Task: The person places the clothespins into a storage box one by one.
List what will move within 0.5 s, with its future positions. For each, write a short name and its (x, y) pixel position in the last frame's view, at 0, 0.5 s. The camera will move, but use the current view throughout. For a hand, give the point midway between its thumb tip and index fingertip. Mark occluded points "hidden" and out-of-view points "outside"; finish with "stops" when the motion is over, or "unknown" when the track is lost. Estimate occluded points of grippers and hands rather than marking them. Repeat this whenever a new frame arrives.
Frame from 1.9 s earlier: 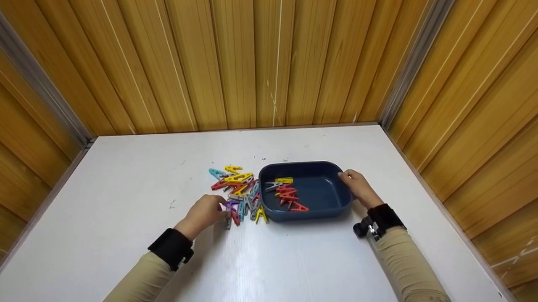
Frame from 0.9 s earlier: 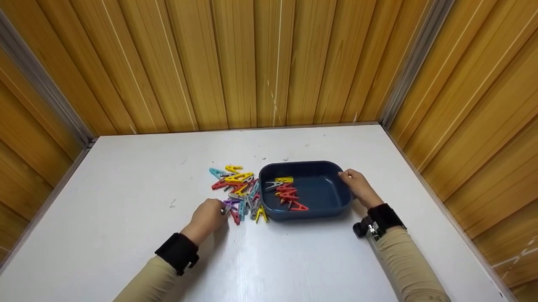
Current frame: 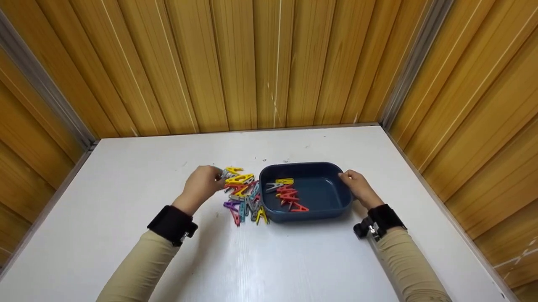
gray clothespin: (224, 175) (254, 159)
left hand: (228, 186) (257, 167)

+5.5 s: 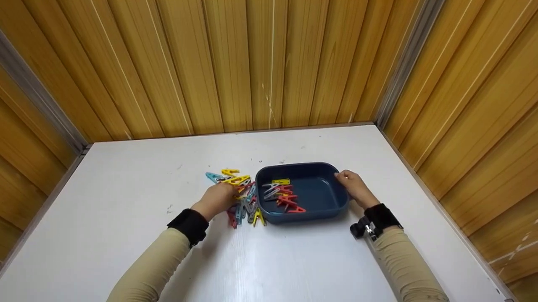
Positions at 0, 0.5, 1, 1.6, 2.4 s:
gray clothespin: hidden hidden (235, 201) (236, 192) (268, 174)
left hand: (242, 202) (238, 203) (234, 203) (238, 194) (271, 176)

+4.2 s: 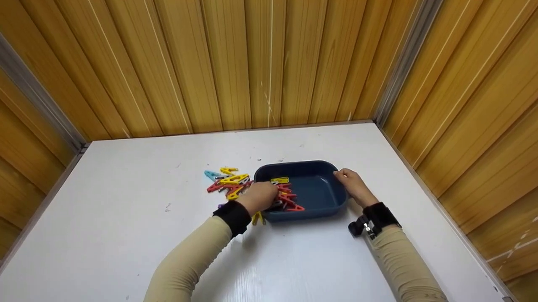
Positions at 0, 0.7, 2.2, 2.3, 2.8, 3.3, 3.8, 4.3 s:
purple clothespin: (222, 206) (222, 206) (222, 206) (222, 206) (228, 204) (226, 203) (228, 194) (245, 178)
left hand: (277, 202) (275, 190) (229, 208) (230, 208) (232, 208) (231, 206) (233, 196) (250, 180)

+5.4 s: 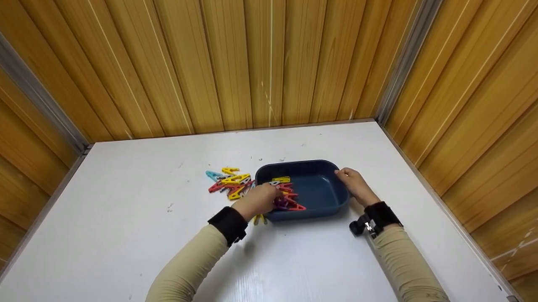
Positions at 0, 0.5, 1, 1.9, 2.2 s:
left hand: (283, 204) (283, 207) (283, 207) (287, 200) (278, 191)

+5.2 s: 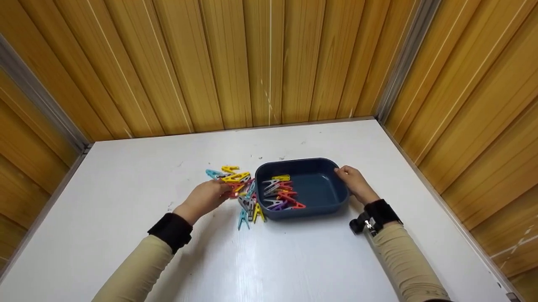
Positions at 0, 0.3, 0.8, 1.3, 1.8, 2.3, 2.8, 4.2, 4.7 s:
pinkish-red clothespin: (230, 194) (241, 181) (262, 179) (283, 194) (287, 201) (283, 201) (284, 203) (279, 204) (279, 204)
left hand: (235, 198) (243, 186) (266, 184) (286, 201) (291, 206) (288, 208) (288, 205) (277, 192) (261, 200)

